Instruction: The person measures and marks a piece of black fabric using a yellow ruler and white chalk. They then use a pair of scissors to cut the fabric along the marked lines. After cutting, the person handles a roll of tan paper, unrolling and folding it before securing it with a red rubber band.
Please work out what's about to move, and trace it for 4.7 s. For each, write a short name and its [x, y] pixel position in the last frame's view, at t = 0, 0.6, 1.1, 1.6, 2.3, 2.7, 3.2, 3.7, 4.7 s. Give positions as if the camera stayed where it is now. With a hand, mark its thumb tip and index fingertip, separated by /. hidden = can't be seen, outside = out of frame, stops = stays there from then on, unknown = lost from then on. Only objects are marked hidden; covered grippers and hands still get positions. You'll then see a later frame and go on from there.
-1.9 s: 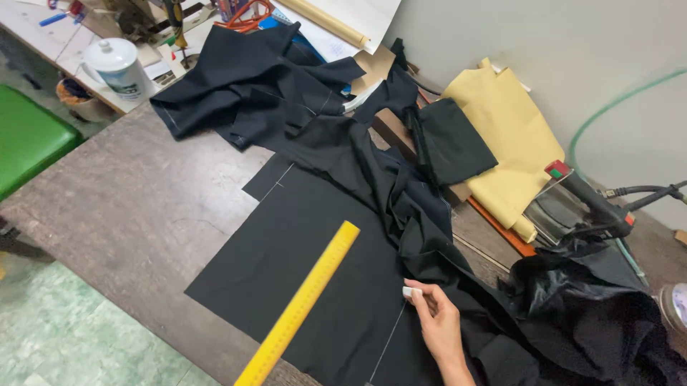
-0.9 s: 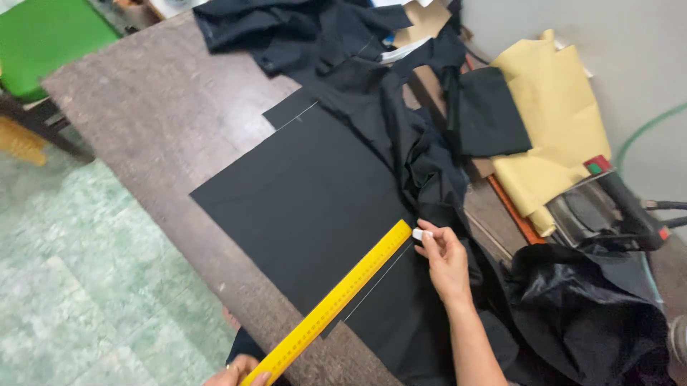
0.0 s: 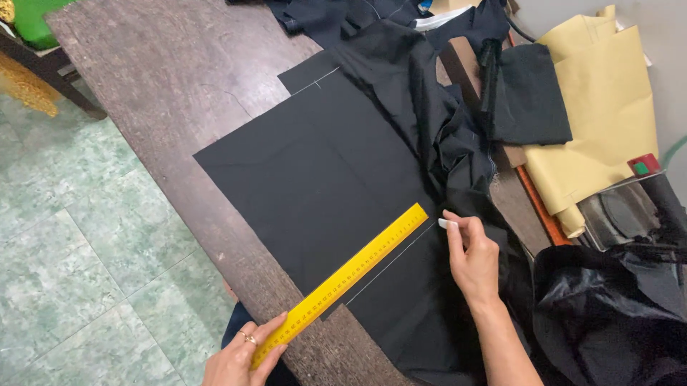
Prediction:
white tailor's chalk: [444, 223] [437, 218] [438, 216] [437, 215] [435, 215] [435, 214] [433, 213] [430, 210] [426, 208]
right hand: [450, 225]/[449, 226] [440, 217]/[440, 215] [443, 216]/[441, 213] [442, 217]/[439, 211] [442, 215]/[438, 211] [441, 214]/[438, 212] [441, 214]/[438, 210] [436, 208]/[433, 205] [432, 205]/[429, 204]

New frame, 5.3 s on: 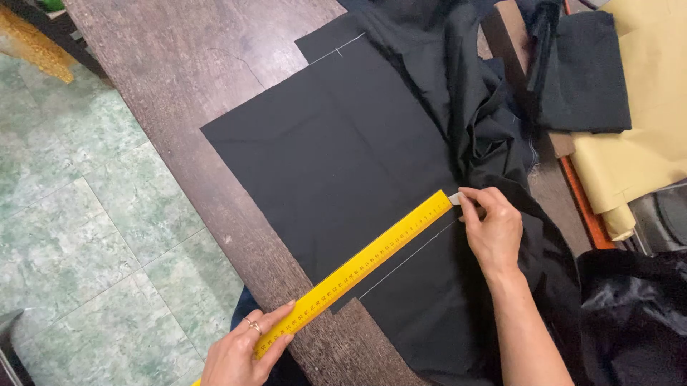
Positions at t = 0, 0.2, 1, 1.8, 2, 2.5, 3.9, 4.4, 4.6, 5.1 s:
yellow ruler: [327, 292] [326, 290] [314, 247] [337, 143] [373, 134] [369, 111] [362, 91] [358, 86] stops
white tailor's chalk: [454, 198] [455, 199] [461, 240] [411, 220] [431, 193] [460, 242] [450, 224] stops
left hand: [287, 336]/[290, 301] [286, 336]/[289, 302] [261, 306]/[257, 277] [310, 148]/[308, 153] [299, 77]/[309, 69] [308, 41]/[316, 13] [310, 41]/[313, 8] stops
right hand: [461, 197]/[459, 194] [462, 196]/[459, 194] [470, 242]/[462, 239] [417, 221]/[415, 225] [439, 194]/[435, 200] [464, 247]/[461, 250] [455, 230]/[451, 232] stops

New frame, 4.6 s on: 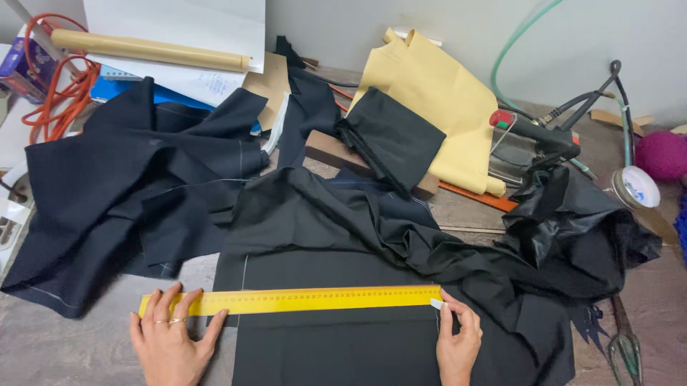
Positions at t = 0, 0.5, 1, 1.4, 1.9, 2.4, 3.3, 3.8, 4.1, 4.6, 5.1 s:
white tailor's chalk: [437, 305] [438, 304] [438, 304] [438, 304] [440, 304] [439, 304] [440, 303] [309, 274] [253, 280] [232, 281] [216, 283]
left hand: [222, 311]/[195, 291] [222, 312]/[195, 290] [223, 312]/[195, 289] [222, 311]/[196, 291] [224, 311]/[196, 292] [225, 311]/[197, 291] [324, 364]/[329, 306] [331, 372]/[332, 310] [333, 376]/[311, 310] outside/[317, 366] [339, 373]/[308, 310]
right hand: [445, 307]/[443, 306] [447, 308]/[446, 307] [447, 307]/[446, 307] [448, 307]/[447, 306] [448, 306]/[447, 308] [448, 305]/[447, 308] [448, 308]/[447, 308] [317, 273]/[317, 277] [249, 279]/[255, 283] [232, 282]/[233, 279] [225, 280]/[225, 284]

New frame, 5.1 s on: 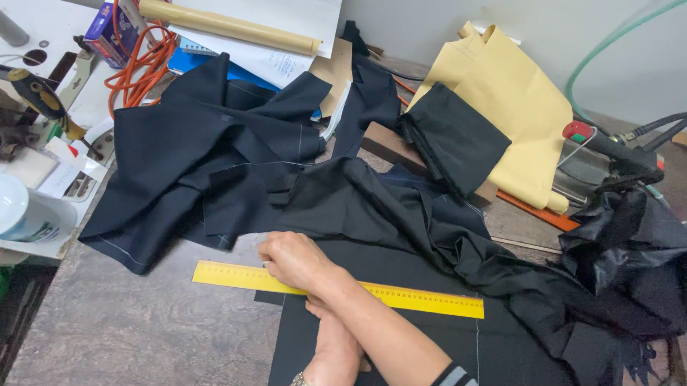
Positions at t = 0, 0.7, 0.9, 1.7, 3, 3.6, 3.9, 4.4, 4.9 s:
yellow ruler: [335, 289] [362, 289] [379, 293] [433, 329] hidden hidden outside outside hidden
white tailor's chalk: [265, 263] [448, 290] [475, 296] [383, 351] [240, 351] stops
large green-handled scissors: [679, 381] [679, 381] [679, 381] [679, 381] [679, 381] [678, 377] [671, 372] outside outside
left hand: [367, 367]/[344, 301] [370, 369]/[380, 299] [369, 369]/[379, 298] [307, 304]/[306, 280] unknown
right hand: [275, 261]/[275, 266] [452, 293]/[458, 295] [479, 296]/[486, 300] [391, 354]/[392, 352] [514, 385]/[499, 374] outside outside outside outside

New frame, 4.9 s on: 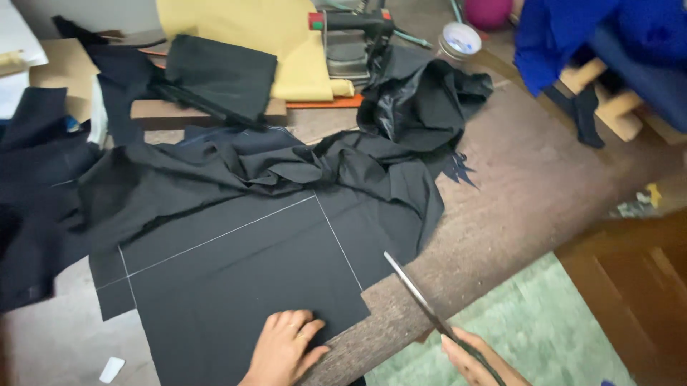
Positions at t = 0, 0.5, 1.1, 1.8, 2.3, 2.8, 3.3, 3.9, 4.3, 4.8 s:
large green-handled scissors: [440, 325] [430, 385] [402, 336] [404, 339] [401, 336] [400, 335] [398, 327] [384, 306] [385, 309] [376, 291]
left hand: [328, 347]/[322, 323] [341, 317]/[334, 319] [324, 248]/[329, 226] [327, 239]/[333, 217] [326, 240]/[332, 217] [326, 239]/[331, 217] [326, 238]/[332, 216] [327, 242]/[333, 218] [327, 241]/[332, 217] [326, 239]/[323, 210]
right hand: [453, 362]/[446, 331] outside/[420, 383] [401, 349]/[402, 330] [397, 339]/[399, 330] [394, 341]/[397, 338] [389, 338]/[389, 353] [399, 347]/[393, 337] [374, 306]/[369, 324] [372, 305]/[373, 328] [365, 291]/[371, 312]

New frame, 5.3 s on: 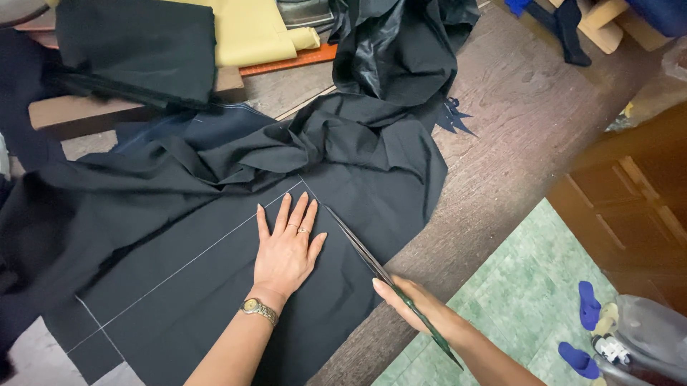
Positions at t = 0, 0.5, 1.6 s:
large green-handled scissors: [391, 282] [385, 273] [370, 259]
left hand: [324, 234]/[314, 201] [329, 239]/[302, 199] [329, 240]/[299, 200]
right hand: [373, 281]/[390, 301] [369, 271]/[385, 294] [351, 253]/[368, 276]

